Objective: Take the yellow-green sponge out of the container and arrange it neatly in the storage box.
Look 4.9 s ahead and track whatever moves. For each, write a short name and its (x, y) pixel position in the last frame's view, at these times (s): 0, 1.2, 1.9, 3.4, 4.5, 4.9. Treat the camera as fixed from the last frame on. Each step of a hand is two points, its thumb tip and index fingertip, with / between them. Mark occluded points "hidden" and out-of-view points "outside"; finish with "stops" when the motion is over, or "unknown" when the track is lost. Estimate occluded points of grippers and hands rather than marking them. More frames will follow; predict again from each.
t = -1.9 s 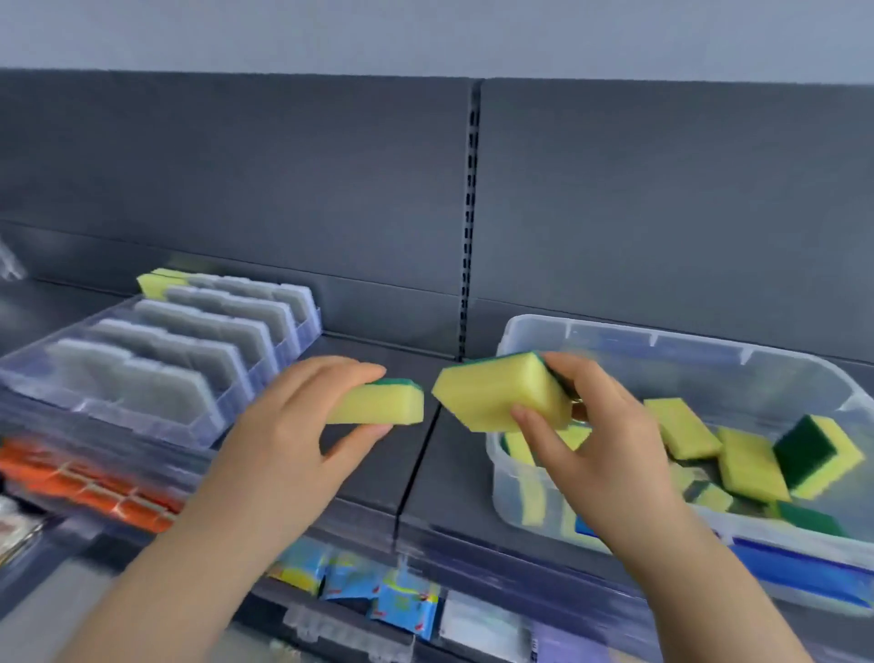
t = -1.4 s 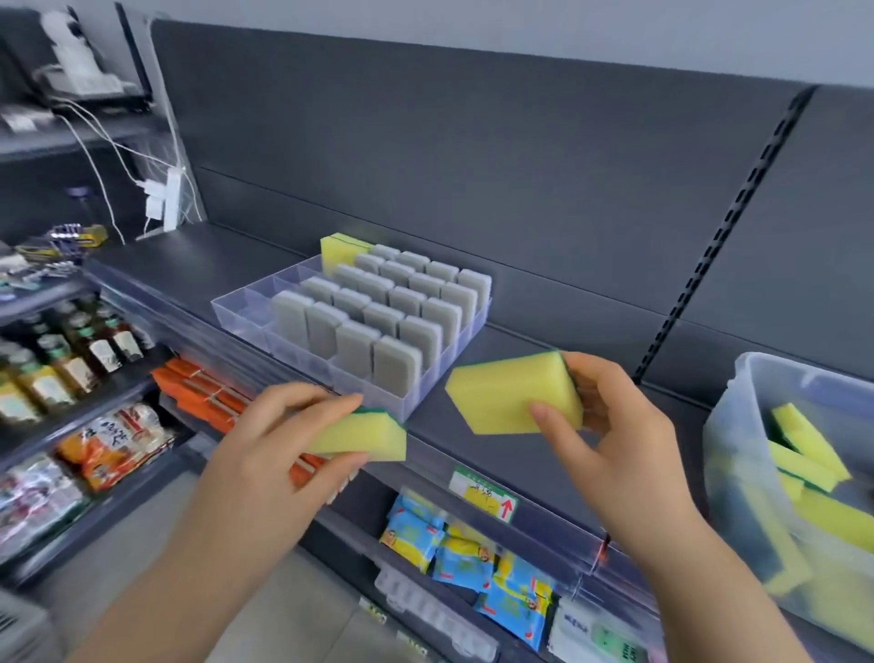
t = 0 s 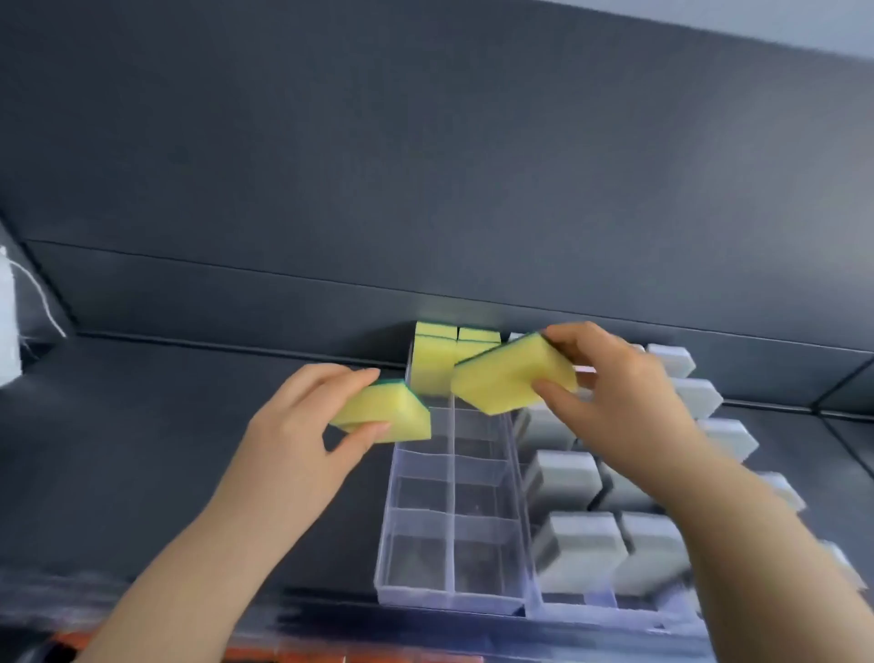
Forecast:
yellow-green sponge: (386, 411) (271, 394) (379, 360) hidden hidden hidden
yellow-green sponge: (512, 375) (425, 374) (432, 354) stops
left hand: (378, 425)/(373, 372) (289, 414)/(284, 367) (394, 367)/(401, 322) (464, 352)/(465, 333) outside outside
right hand: (532, 385)/(533, 338) (442, 362)/(435, 345) (450, 384)/(432, 348) (532, 348)/(547, 296) outside outside

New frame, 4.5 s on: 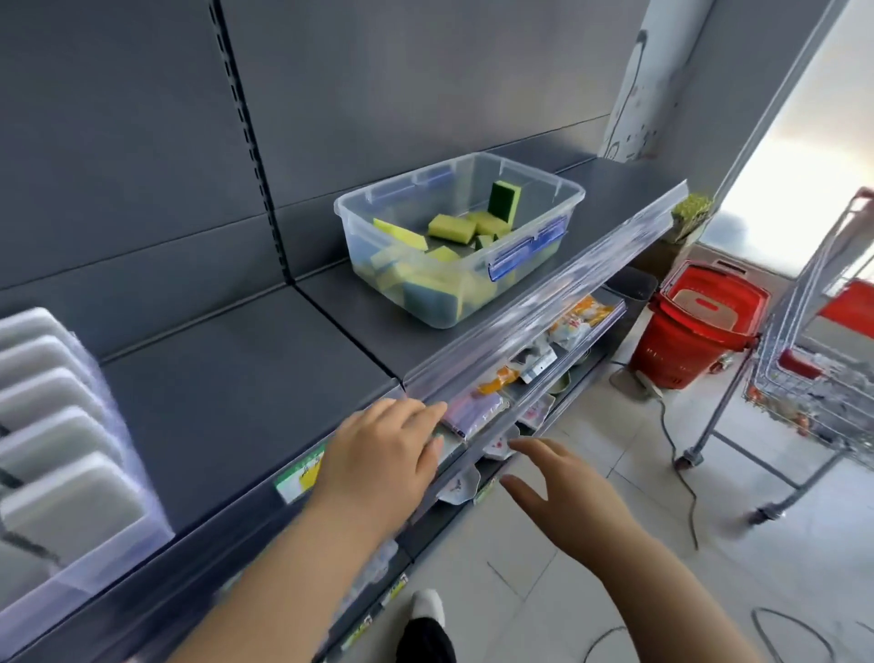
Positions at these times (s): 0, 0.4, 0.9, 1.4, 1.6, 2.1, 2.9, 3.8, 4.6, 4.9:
yellow-green sponge: hidden (487, 251) (487, 251) (488, 251) (492, 206) (528, 185) (524, 177) (488, 212) outside outside
yellow-green sponge: hidden (442, 257) (442, 257) (442, 257) (442, 257) (453, 263) (478, 206) (415, 282) outside outside
left hand: (435, 438)/(438, 416) (431, 229)/(432, 219) (434, 183)/(425, 181) (461, 188)/(446, 187) (468, 193)/(453, 200) (445, 248)/(453, 251) (481, 204)/(472, 185) (431, 290)/(394, 250) outside unknown
right hand: (501, 469)/(501, 429) (544, 250)/(542, 226) (487, 186)/(476, 179) (485, 245)/(458, 251) (487, 209)/(463, 205) (522, 192)/(508, 175) (515, 183)/(502, 166) (483, 229)/(469, 194) outside outside

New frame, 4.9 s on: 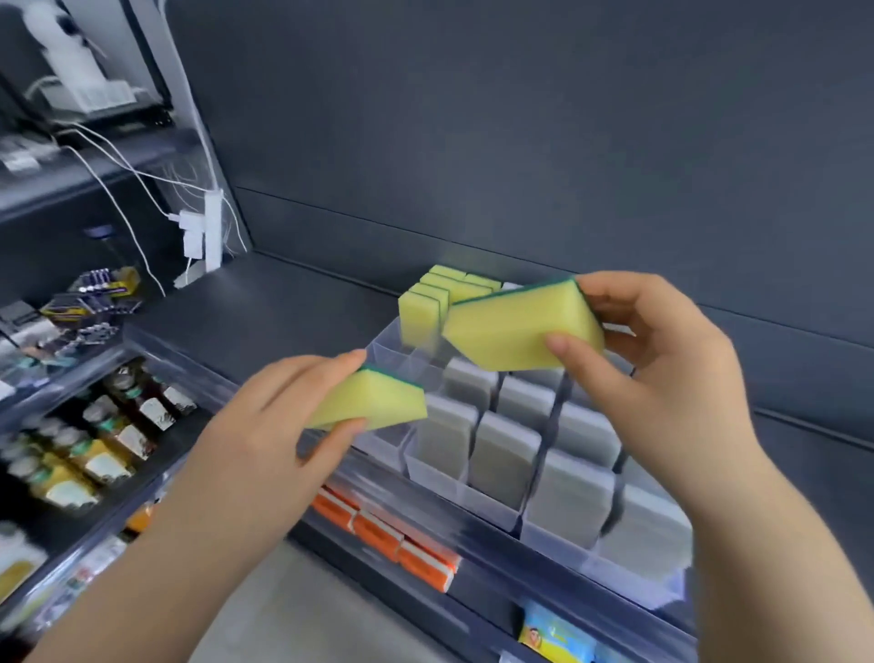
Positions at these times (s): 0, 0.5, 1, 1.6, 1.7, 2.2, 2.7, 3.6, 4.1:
yellow-green sponge: (522, 328) (420, 280) (439, 267) (447, 283) (448, 289) (449, 309) (458, 302) stops
yellow-green sponge: (370, 399) (346, 312) (337, 276) (344, 270) (342, 267) (326, 268) (375, 251) (453, 327) (445, 328)
left hand: (357, 422)/(358, 358) (337, 325)/(341, 281) (325, 284)/(345, 253) (330, 280)/(350, 248) (329, 277)/(347, 246) (314, 281)/(329, 248) (372, 263)/(381, 224) (449, 331)/(448, 312) (432, 255)/(442, 255)
right hand: (544, 342)/(572, 292) (447, 298)/(447, 262) (451, 269)/(468, 242) (454, 274)/(464, 251) (452, 281)/(463, 258) (455, 294)/(460, 280) (462, 280)/(465, 264) (475, 298)/(477, 282) (475, 280)/(480, 261)

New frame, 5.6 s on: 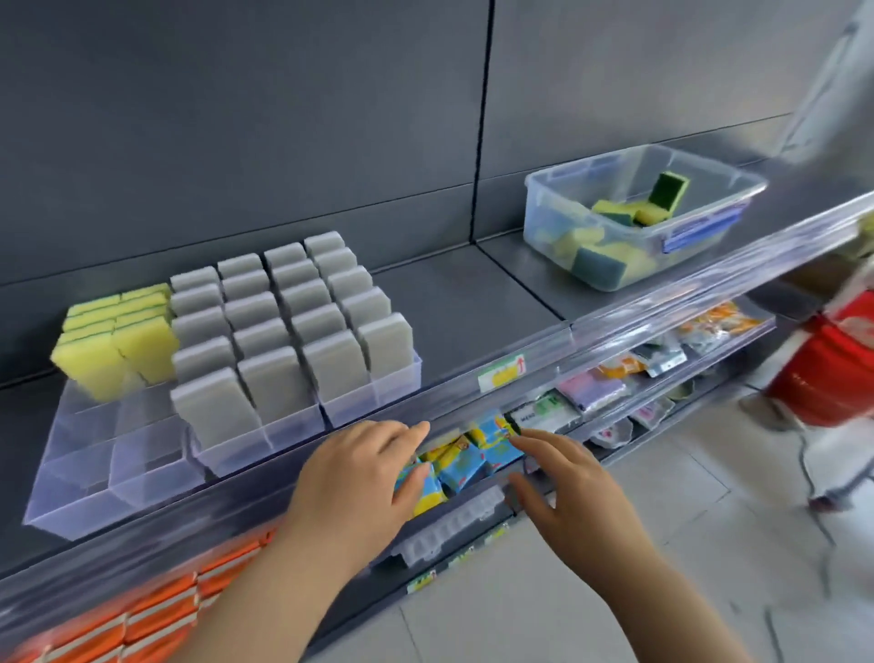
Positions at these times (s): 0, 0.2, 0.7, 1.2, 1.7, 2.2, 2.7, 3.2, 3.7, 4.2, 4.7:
yellow-green sponge: (668, 191) (668, 191) (668, 191) (668, 191) (668, 191) (675, 203) (682, 189) (671, 202) (678, 181) (689, 156) (718, 137)
yellow-green sponge: (617, 217) (617, 217) (617, 217) (617, 217) (617, 217) (617, 217) (629, 227) (607, 240) (613, 212) (635, 204) (677, 161)
left hand: (423, 463)/(424, 434) (587, 417)/(578, 395) (746, 313)/(728, 299) (715, 178)/(704, 171) (684, 166)/(666, 162) (694, 173)/(674, 173) (652, 192)/(644, 189) (621, 227)/(625, 215) (637, 188)/(639, 198) (659, 185)/(648, 173) (740, 140)/(705, 129)
right hand: (507, 472)/(502, 432) (649, 418)/(641, 385) (838, 317)/(824, 290) (801, 190)/(791, 172) (710, 163)/(694, 153) (676, 184)/(658, 188) (689, 162)/(669, 168) (682, 183)/(653, 189) (676, 166)/(662, 151) (695, 143)/(683, 127) (727, 137)/(723, 116)

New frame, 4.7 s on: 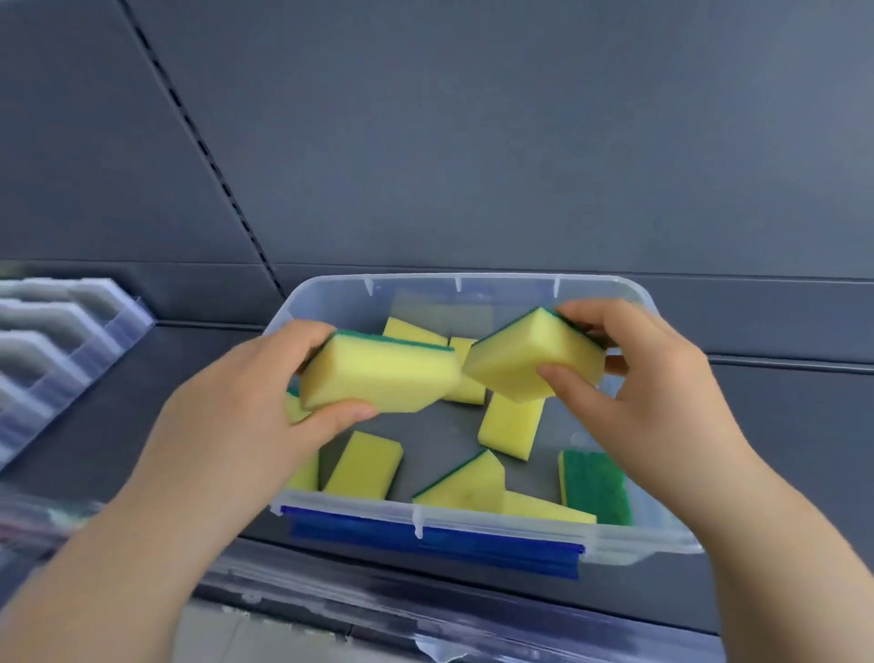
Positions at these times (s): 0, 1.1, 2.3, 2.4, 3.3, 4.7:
yellow-green sponge: (534, 355) outside outside outside outside outside
yellow-green sponge: (381, 372) outside outside outside outside outside
left hand: (374, 420)/(351, 346) outside outside outside outside outside
right hand: (541, 369)/(543, 314) outside outside outside outside outside

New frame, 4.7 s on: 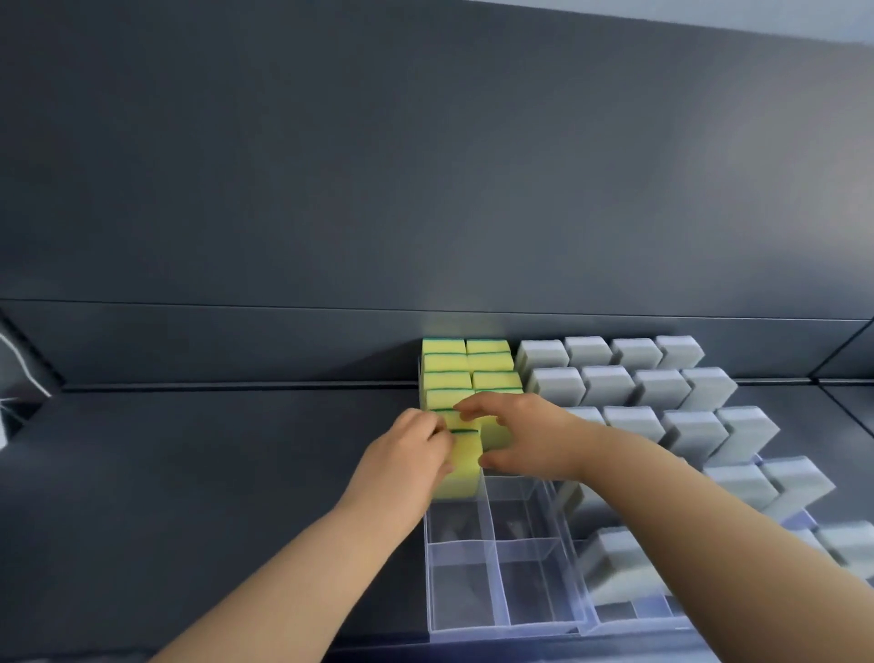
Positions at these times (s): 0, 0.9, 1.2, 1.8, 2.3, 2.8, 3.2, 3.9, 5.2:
yellow-green sponge: (459, 463) (464, 499) (519, 569) hidden hidden hidden hidden hidden hidden
left hand: (445, 476)/(440, 455) (463, 459)/(459, 457) (793, 606)/(760, 537) outside outside outside outside outside outside
right hand: (477, 455)/(451, 400) (498, 451)/(498, 406) (835, 572)/(812, 503) outside outside outside outside outside outside

